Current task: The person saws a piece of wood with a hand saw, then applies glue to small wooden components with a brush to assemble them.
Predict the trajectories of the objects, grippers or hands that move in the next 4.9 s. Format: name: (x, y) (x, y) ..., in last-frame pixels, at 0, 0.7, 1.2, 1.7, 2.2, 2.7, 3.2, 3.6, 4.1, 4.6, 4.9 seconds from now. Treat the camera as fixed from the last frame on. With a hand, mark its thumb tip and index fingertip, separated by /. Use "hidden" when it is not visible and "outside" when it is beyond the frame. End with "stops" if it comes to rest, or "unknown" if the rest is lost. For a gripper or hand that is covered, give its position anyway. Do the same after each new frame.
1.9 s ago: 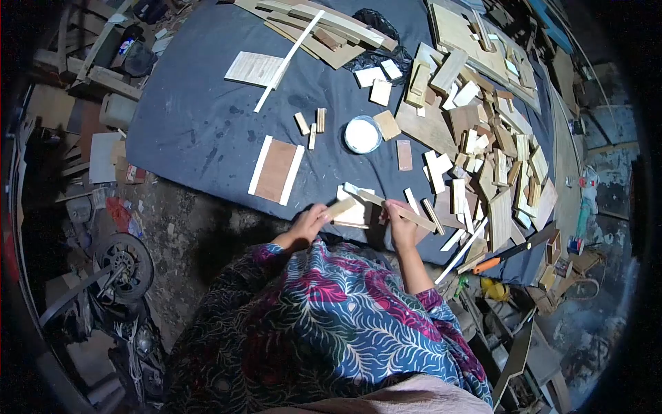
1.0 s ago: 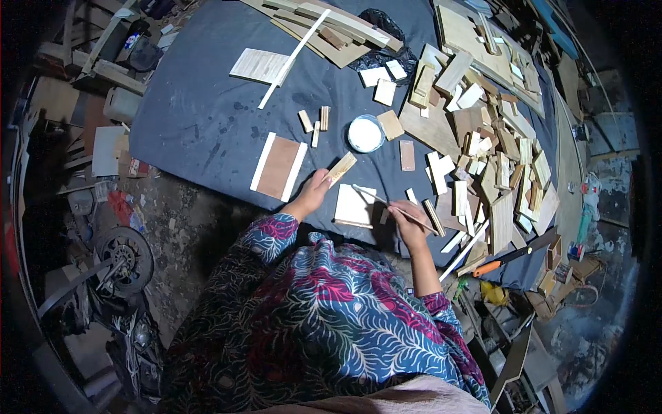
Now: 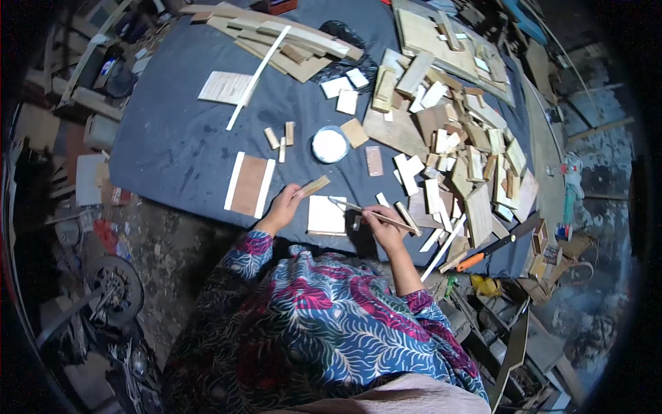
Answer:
long flat wooden glue stick: (372, 214) (369, 153) (369, 159) (394, 199) (371, 205) (373, 206) (366, 202) (366, 206) (384, 210) (388, 172) (369, 154)
right hand: (366, 213)/(367, 211) (359, 149)/(358, 149) (385, 159)/(380, 160) (397, 198)/(395, 197) (365, 205)/(365, 203) (365, 206)/(365, 204) (364, 204)/(364, 203) (365, 208)/(366, 206) (380, 209)/(380, 208) (386, 169)/(385, 170) (364, 148)/(365, 150)

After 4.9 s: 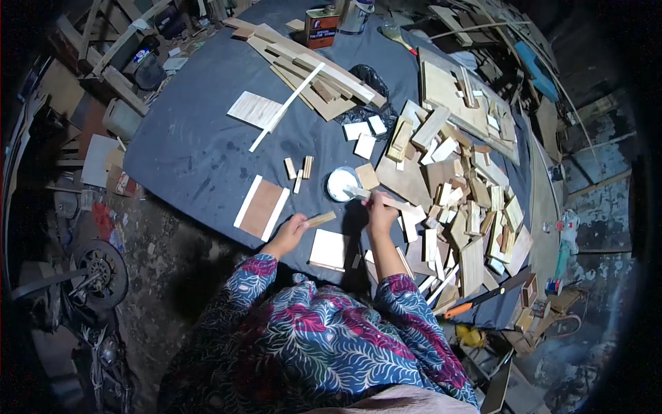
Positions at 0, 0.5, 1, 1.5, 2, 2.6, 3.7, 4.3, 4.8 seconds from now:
long flat wooden glue stick: (379, 199) (387, 239) (363, 241) (378, 246) (378, 248) (386, 251) (393, 223) (382, 246) (388, 245)
right hand: (375, 192)/(375, 194) (388, 235)/(387, 234) (365, 240)/(366, 240) (372, 243)/(372, 243) (374, 246)/(374, 247) (382, 248)/(382, 249) (399, 222)/(397, 221) (377, 243)/(377, 241) (383, 244)/(382, 244)

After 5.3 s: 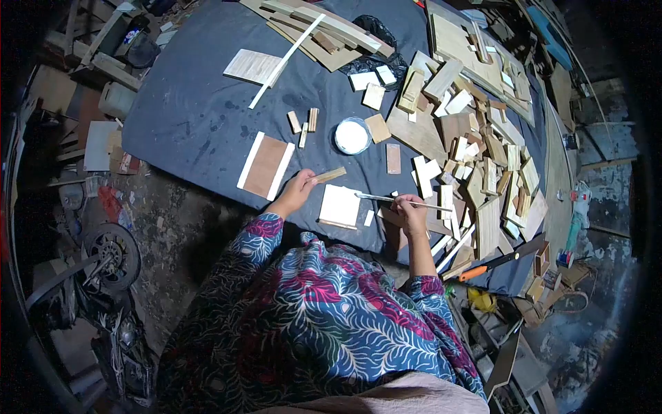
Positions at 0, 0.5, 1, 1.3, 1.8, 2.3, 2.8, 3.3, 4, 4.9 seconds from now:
long flat wooden glue stick: (404, 202) (404, 165) (387, 162) stops
short plywood strip: (329, 176) (324, 166) (325, 168) (332, 166) (339, 164) (337, 158) stops
pale square wooden panel with raised edge: (339, 207) (339, 207) (339, 207) (339, 207) (339, 207) (339, 207) (341, 206) (339, 186) stops
tiny wooden slat: (369, 218) (369, 218) (369, 218) (369, 218) (369, 218) (371, 217) (356, 174) (369, 174) stops
left hand: (315, 180)/(312, 176) (313, 175)/(310, 171) (312, 173)/(309, 169) (317, 169)/(316, 165) (325, 163)/(327, 159) (326, 167)/(324, 150) (327, 227)/(329, 221) (324, 206)/(326, 202) (325, 196)/(328, 192) (322, 199)/(326, 195)
right hand: (399, 200)/(398, 201) (405, 159)/(401, 161) (380, 172)/(383, 168) (392, 158)/(392, 153) (385, 200)/(386, 198) (368, 220)/(374, 220) (364, 177)/(362, 175) (375, 177)/(377, 174) (378, 197)/(381, 190) (377, 184)/(379, 180)

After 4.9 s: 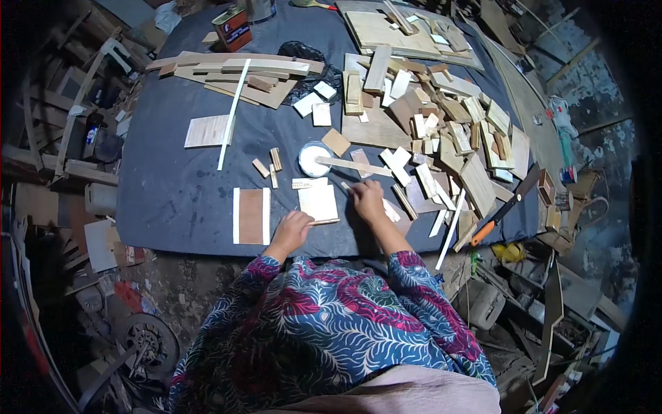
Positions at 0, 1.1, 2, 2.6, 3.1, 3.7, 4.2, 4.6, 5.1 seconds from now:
right hand: (354, 192)/(354, 189) (448, 202)/(452, 196) (464, 176)/(462, 174) (481, 165)/(492, 157) (452, 118)/(466, 106) (461, 121)/(464, 112) (432, 75)/(433, 69) (428, 63)/(427, 61) (420, 76)/(419, 75)

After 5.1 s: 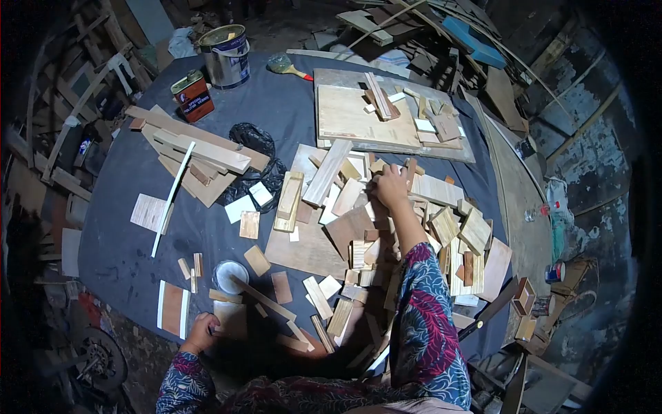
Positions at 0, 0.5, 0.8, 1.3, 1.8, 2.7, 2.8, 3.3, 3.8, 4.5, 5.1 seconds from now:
small framed wooden tray: hidden (359, 165) (359, 165) (358, 164) (391, 150) (441, 186) stops
brown rectangular plywood piece: hidden hidden hidden hidden hidden (403, 166) (403, 166) (425, 178) (420, 191) (418, 196) (418, 196)
yellowish wooden block: hidden hidden hidden hidden hidden (386, 171) (386, 171) (403, 176) stops
right hand: (377, 185)/(377, 183) (385, 180)/(382, 178) (391, 178)/(387, 171) (376, 186)/(372, 170) (408, 176)/(407, 164) (393, 184)/(393, 173) (393, 184)/(393, 177) (440, 185)/(442, 177) (429, 191)/(428, 188) (367, 177)/(372, 175) (352, 191)/(354, 186)

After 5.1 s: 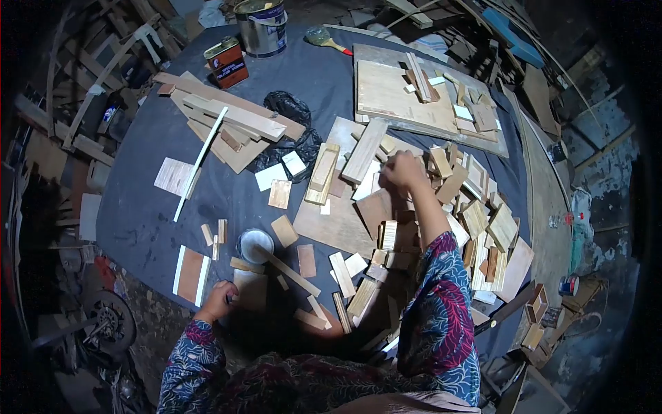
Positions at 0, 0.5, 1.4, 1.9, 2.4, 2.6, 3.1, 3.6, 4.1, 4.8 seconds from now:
narrow striped plywood block: hidden hidden hidden hidden (414, 212) (422, 235) hidden hidden hidden hidden
left hand: (234, 302)/(235, 294) (234, 303)/(234, 293) (234, 302)/(235, 294) (233, 303)/(234, 294) (235, 303)/(234, 292) (234, 302)/(234, 292) (237, 308)/(233, 295) (238, 310)/(233, 295) (230, 308)/(229, 293) (213, 269)/(212, 265)
right hand: (389, 169)/(391, 164) (401, 171)/(406, 169) (407, 187)/(408, 182) (358, 184)/(360, 175) (432, 211)/(430, 207) (437, 224)/(430, 222) (400, 238)/(402, 223) (365, 286)/(366, 283) (360, 261)/(373, 258) (339, 314)/(340, 308)

